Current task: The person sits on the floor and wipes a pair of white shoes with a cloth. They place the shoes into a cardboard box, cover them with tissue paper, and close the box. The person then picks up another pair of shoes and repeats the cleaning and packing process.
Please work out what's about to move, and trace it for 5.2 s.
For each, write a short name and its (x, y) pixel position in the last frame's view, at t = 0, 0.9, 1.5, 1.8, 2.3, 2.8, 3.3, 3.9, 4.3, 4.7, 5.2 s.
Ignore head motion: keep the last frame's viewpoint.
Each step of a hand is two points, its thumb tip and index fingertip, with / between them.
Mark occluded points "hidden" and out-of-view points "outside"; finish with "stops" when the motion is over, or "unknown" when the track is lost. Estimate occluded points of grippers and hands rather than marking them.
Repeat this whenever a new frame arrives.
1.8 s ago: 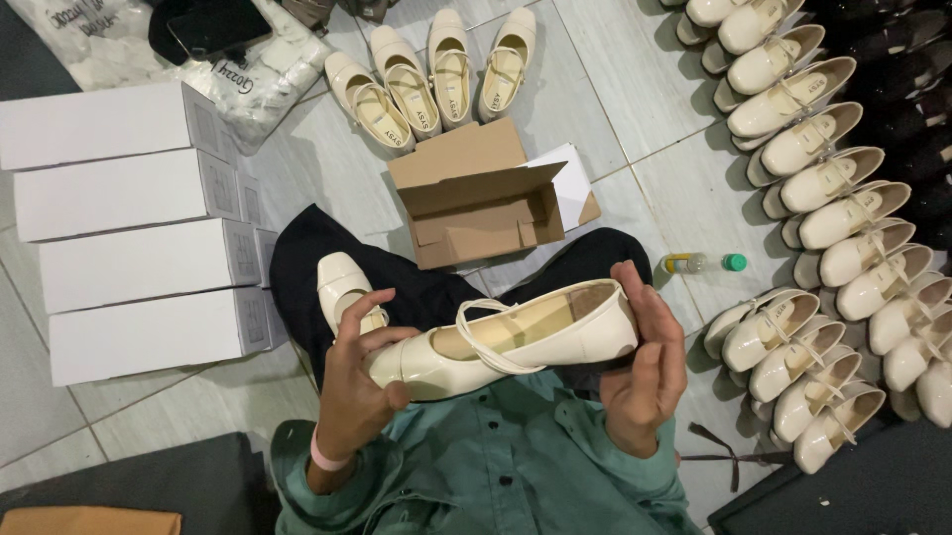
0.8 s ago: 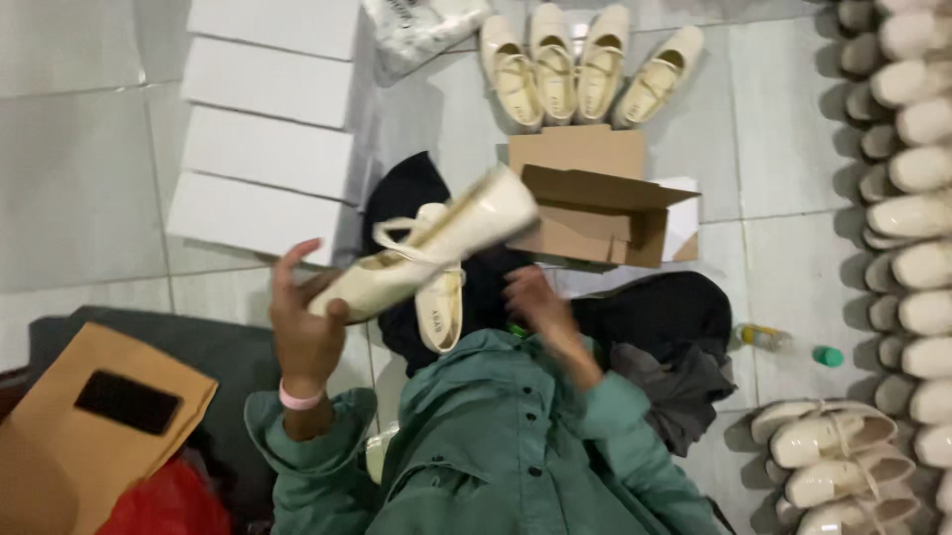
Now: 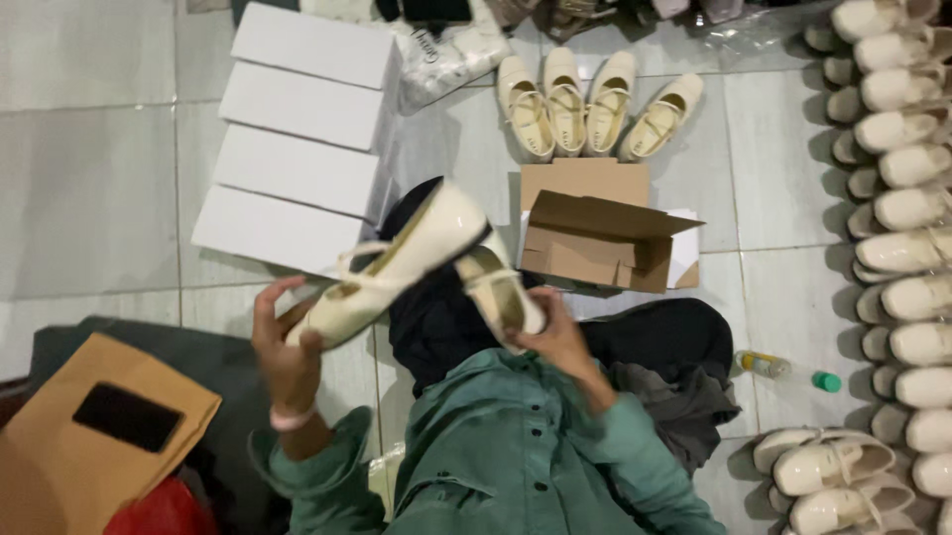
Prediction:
cream Mary Jane shoe: (390, 267) (605, 376) (595, 376) (580, 374) (516, 338) (509, 303) (566, 327) (578, 347) (510, 337) (498, 344) (530, 334)
cream Mary Jane shoe: (498, 290) (658, 324) (656, 323) (637, 325) (527, 308) (605, 302) (620, 351) (604, 373) (514, 304) (495, 309) (537, 302)
left hand: (313, 335)/(293, 279) (541, 355)/(525, 261) (530, 363)/(482, 229) (525, 366)/(486, 235) (489, 347)/(467, 267) (484, 359)/(472, 257) (533, 398)/(600, 330) (548, 390)/(645, 343) (477, 418)/(481, 325) (465, 392)/(439, 313) (465, 365)/(473, 293)
right hand: (508, 334)/(527, 294) (658, 367)/(691, 322) (662, 373)/(696, 315) (656, 372)/(683, 313) (570, 325)/(563, 316) (624, 339)/(632, 310) (657, 375)/(635, 375) (627, 353)/(588, 359) (512, 360)/(519, 356) (533, 350)/(525, 303) (587, 333)/(583, 283)

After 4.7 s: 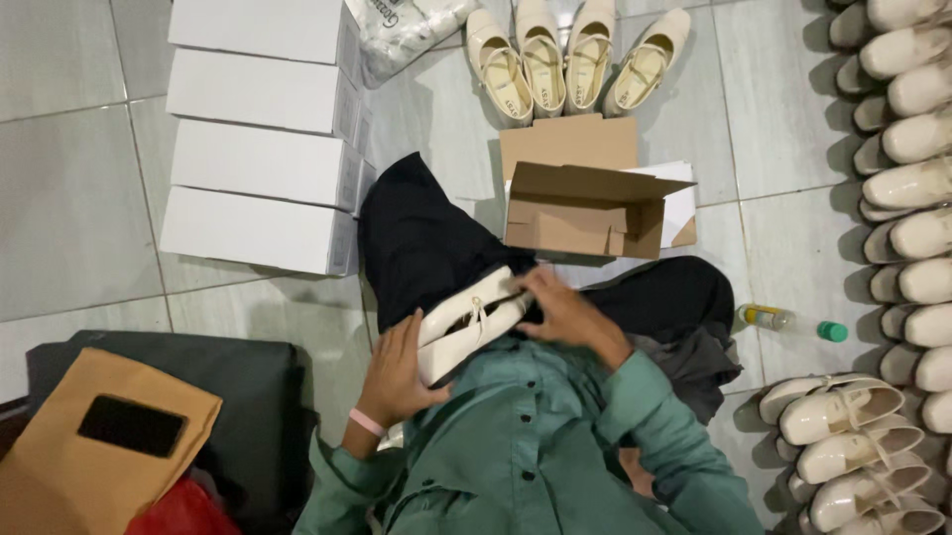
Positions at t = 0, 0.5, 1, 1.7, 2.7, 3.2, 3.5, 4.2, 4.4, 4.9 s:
cream Mary Jane shoe: (476, 337) (506, 326) (589, 245) (571, 239) (578, 228) (582, 235) (582, 235) (582, 235) (582, 235) hidden
cream Mary Jane shoe: (466, 305) (506, 294) (601, 220) (581, 217) (588, 203) (589, 210) (589, 210) (589, 210) (589, 210) hidden
left hand: (451, 385)/(416, 309) (447, 360)/(446, 287) (523, 259)/(544, 190) (507, 255)/(525, 196) (506, 218)/(508, 184) (507, 219)/(515, 181) (513, 235)/(523, 201) (526, 229)/(518, 187) (533, 230)/(523, 186) (514, 224)/(497, 175)
right hand: (518, 336)/(505, 289) (571, 314)/(562, 264) (639, 276)/(656, 206) (620, 271)/(626, 207) (641, 249)/(647, 218) (649, 262)/(665, 217) (639, 264)/(642, 228) (617, 245)/(635, 213) (603, 196)/(642, 156) (580, 247)/(565, 215)

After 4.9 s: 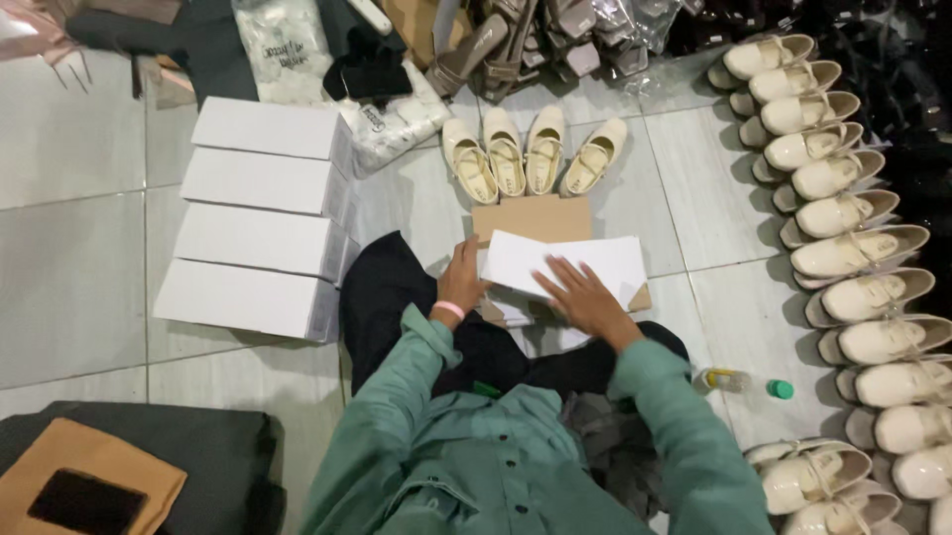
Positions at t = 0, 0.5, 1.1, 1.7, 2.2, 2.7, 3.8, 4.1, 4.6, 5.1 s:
left hand: (490, 279)/(476, 236) (519, 293)/(529, 281) (500, 291)/(521, 283) (501, 278)/(504, 262) (530, 303)/(547, 291) (531, 298)/(549, 288) (510, 297)/(527, 291) (500, 267)/(486, 237) (492, 262)/(483, 241) (518, 292)/(539, 283)
right hand: (549, 299)/(535, 270) (572, 313)/(553, 284) (587, 318)/(566, 296) (575, 320)/(569, 298) (562, 320)/(556, 299) (563, 315)/(556, 294) (571, 320)/(563, 291) (558, 309)/(555, 276) (537, 302)/(514, 272) (566, 303)/(562, 274)

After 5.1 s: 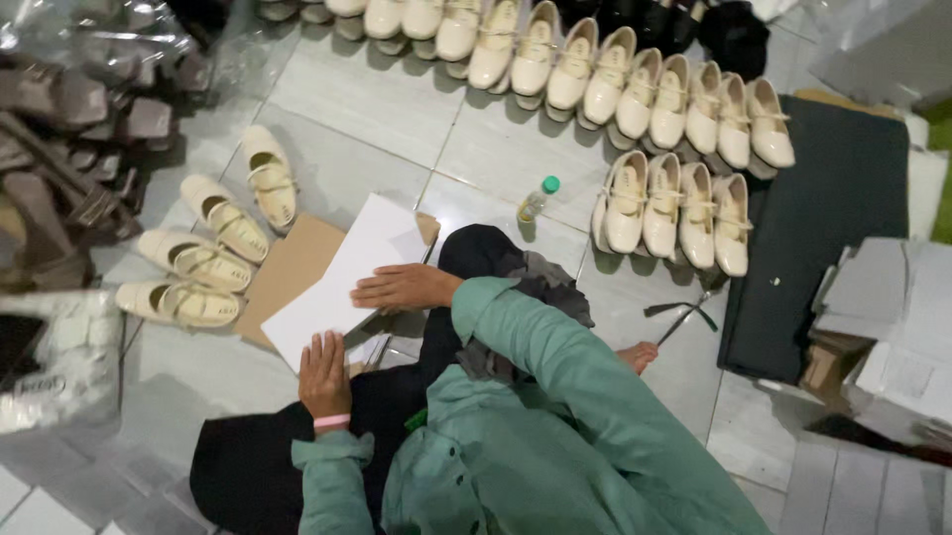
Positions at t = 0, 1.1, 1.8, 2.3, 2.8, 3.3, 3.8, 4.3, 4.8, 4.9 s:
white cardboard shoe box: (320, 320) (170, 425) outside outside stops
white cardboard shoe box: (381, 245) (381, 245) (381, 245) (350, 287) (344, 285) (338, 293) (334, 294) (333, 302) (336, 294) (342, 298)
left hand: (338, 354)/(340, 330) (230, 384)/(200, 416) outside (323, 352)/(334, 314) (324, 372)/(292, 350) (290, 342)/(277, 309) (295, 341)/(304, 326) (298, 338)/(269, 324) (309, 324)/(286, 328) (303, 322)/(279, 322)
right hand: (378, 313)/(345, 305) (280, 402)/(194, 351) (310, 364)/(307, 335) (358, 354)/(343, 340) (386, 320)/(371, 297) (334, 303)/(335, 271) (359, 282)/(341, 271) (348, 265)/(340, 272) (352, 282)/(348, 237) (353, 273)/(353, 237)

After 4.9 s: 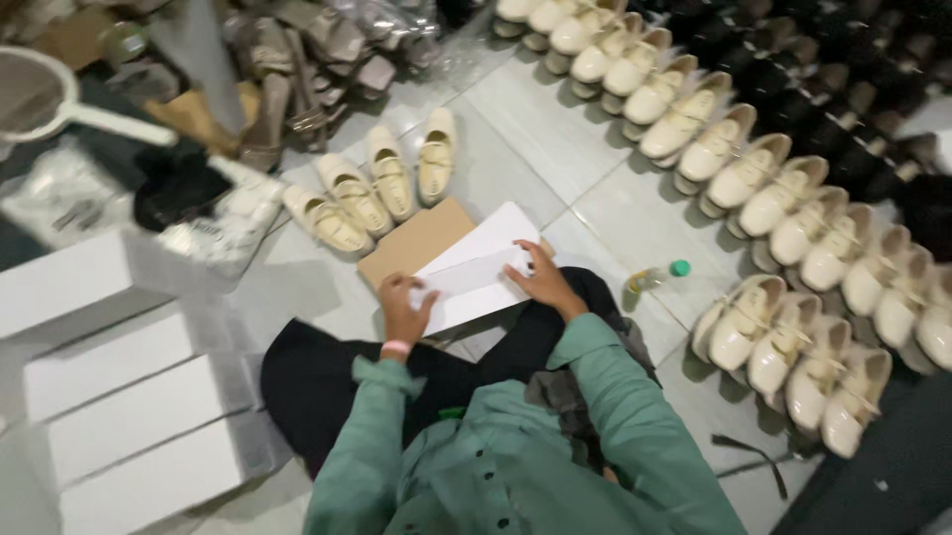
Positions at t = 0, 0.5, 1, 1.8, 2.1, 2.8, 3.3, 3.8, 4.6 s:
white cardboard shoe box: (472, 284) (449, 273) stops
cream Mary Jane shoe: (784, 345) (784, 345) (784, 345) (765, 344) (710, 409) (777, 351) (511, 401) (399, 449) (401, 376)
cream Mary Jane shoe: (748, 324) (748, 324) (748, 324) (748, 324) (748, 324) (721, 329) (446, 317) (264, 404) (331, 418)
left hand: (437, 289)/(419, 280) (386, 242)/(390, 248) (333, 321)/(340, 310) (410, 337)/(398, 337) (413, 338)/(397, 332) (415, 343)/(407, 335) (445, 396)/(409, 325) (219, 433)/(259, 367) (269, 445)/(345, 380)
right hand: (497, 267)/(509, 237) (510, 309)/(495, 283) (745, 348)/(783, 339) (739, 332)/(791, 313) (687, 389)/(718, 347) (725, 313)/(734, 314) (495, 358)/(487, 350) (381, 423)/(355, 403) (496, 386)/(505, 352)

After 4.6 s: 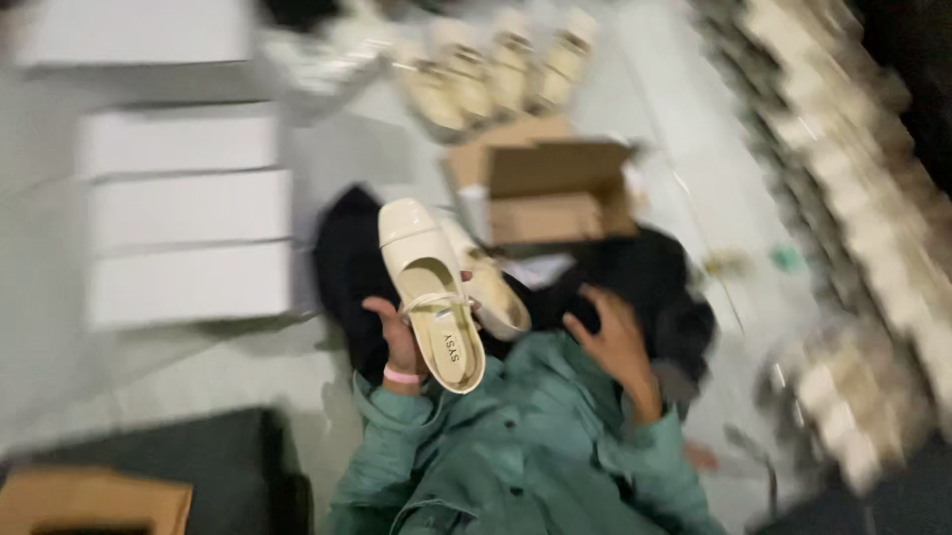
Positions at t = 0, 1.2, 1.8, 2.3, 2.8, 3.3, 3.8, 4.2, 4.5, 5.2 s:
cream Mary Jane shoe: (431, 294) (663, 347) (672, 322) (663, 356) (610, 333) (546, 309) (570, 319) (584, 312) (583, 312) (590, 317)
dark grey cloth: (677, 342) (693, 397) (682, 410) (732, 425) (737, 316) (721, 308) (731, 331) (739, 335) (726, 334) (671, 346)
small bottle with green cap: (748, 262) (748, 262) (748, 262) (748, 262) (745, 275) (760, 273) (832, 324) (832, 324) (771, 292) (758, 285)
left hand: (368, 298)/(448, 264) (630, 355)/(660, 345) (631, 333)/(662, 323) (630, 359)/(655, 355) (550, 291)/(623, 320) (523, 276)/(576, 283) (571, 339)/(562, 271) (576, 317)/(567, 269) (565, 287)/(568, 275) (585, 352)/(567, 314)
right hand: (571, 324)/(586, 295) (726, 412)/(736, 399) (666, 501)/(672, 475) (809, 419)/(772, 406) (751, 267)/(794, 272) (807, 268)/(792, 278) (853, 324)/(828, 295) (838, 333)/(859, 323) (801, 282)/(817, 301) (609, 354)/(620, 347)

